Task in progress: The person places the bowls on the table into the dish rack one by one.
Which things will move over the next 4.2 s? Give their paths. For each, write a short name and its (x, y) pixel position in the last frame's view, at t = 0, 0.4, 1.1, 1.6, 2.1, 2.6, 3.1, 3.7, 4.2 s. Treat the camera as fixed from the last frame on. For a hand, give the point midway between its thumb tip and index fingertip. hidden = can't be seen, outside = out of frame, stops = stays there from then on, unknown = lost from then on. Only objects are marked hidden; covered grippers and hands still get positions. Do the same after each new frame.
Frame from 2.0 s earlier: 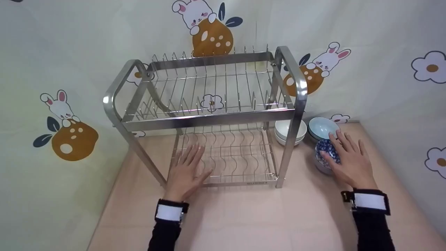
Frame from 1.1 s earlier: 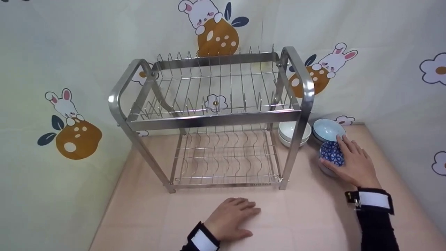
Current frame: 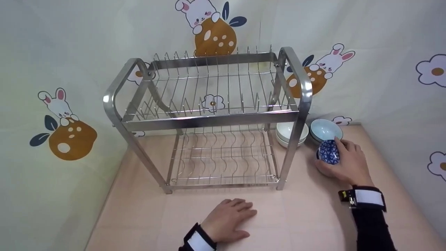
blue patterned bowl: (329, 153) (331, 150) (331, 152) (330, 153) (326, 164) (285, 188) (262, 196) (260, 194) (251, 202)
left hand: (251, 225) (251, 225) (250, 225) (250, 224) (251, 221) (251, 221) (250, 219) (240, 185) (246, 195)
right hand: (324, 151) (326, 151) (327, 153) (325, 155) (315, 164) (274, 189) (252, 199) (251, 197) (242, 204)

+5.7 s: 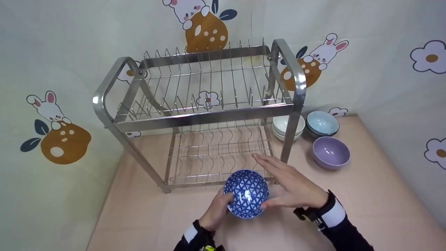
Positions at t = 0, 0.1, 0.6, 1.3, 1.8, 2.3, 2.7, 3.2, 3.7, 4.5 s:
blue patterned bowl: (246, 194) (245, 193) (233, 184) (220, 177) (219, 176) (213, 168) (202, 143) (194, 126) (192, 128) (198, 132)
left hand: (237, 192) (236, 192) (220, 183) (208, 176) (207, 175) (200, 167) (186, 141) (186, 122) (192, 129) (194, 134)
right hand: (255, 182) (256, 181) (287, 180) (303, 190) unknown

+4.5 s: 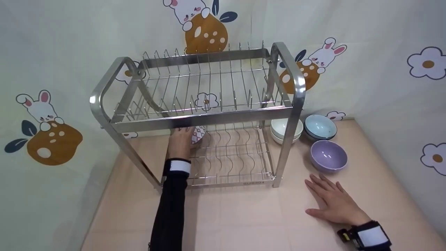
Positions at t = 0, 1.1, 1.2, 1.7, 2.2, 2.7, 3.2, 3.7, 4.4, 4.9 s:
left hand: (192, 136) (196, 139) (196, 139) (196, 139) (197, 139) (197, 138) (201, 136) (247, 189) (256, 228) (256, 228)

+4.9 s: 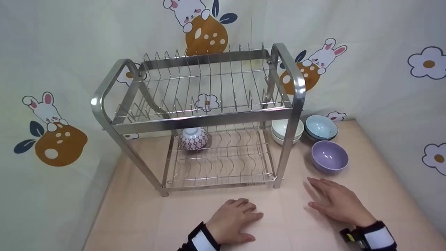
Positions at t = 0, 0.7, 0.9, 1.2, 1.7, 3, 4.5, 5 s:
purple bowl: (329, 157) (329, 157) (329, 157) (329, 157) (330, 157) (317, 171) (258, 208) (233, 181)
left hand: (257, 228) (257, 229) (257, 228) (257, 229) (257, 229) (258, 208) (247, 200) (225, 176)
right hand: (307, 192) (343, 141) (333, 147) (337, 154) (340, 154) (313, 157) (255, 191) (284, 170)

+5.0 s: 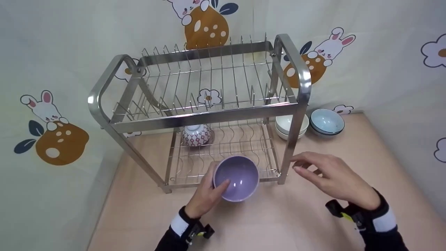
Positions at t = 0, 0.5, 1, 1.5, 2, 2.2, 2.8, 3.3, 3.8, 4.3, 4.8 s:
purple bowl: (236, 178) (197, 152) (191, 150) (188, 152) (189, 154) stops
left hand: (227, 173) (191, 154) (185, 154) (186, 154) (187, 158) (190, 161) (192, 163) (193, 163) (192, 163) (194, 160) (220, 170)
right hand: (288, 167) (304, 153) (301, 158) (297, 164) (298, 164) (298, 165) (299, 168) stops

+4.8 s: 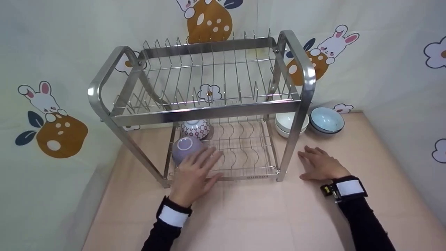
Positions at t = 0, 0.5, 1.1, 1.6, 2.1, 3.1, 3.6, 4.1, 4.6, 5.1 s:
white bowl: (291, 121) (291, 121) (291, 121) (291, 121) (290, 121) (291, 118) (311, 120) (317, 143) (324, 147) (311, 175)
left hand: (220, 166) (262, 224) (260, 227) unknown

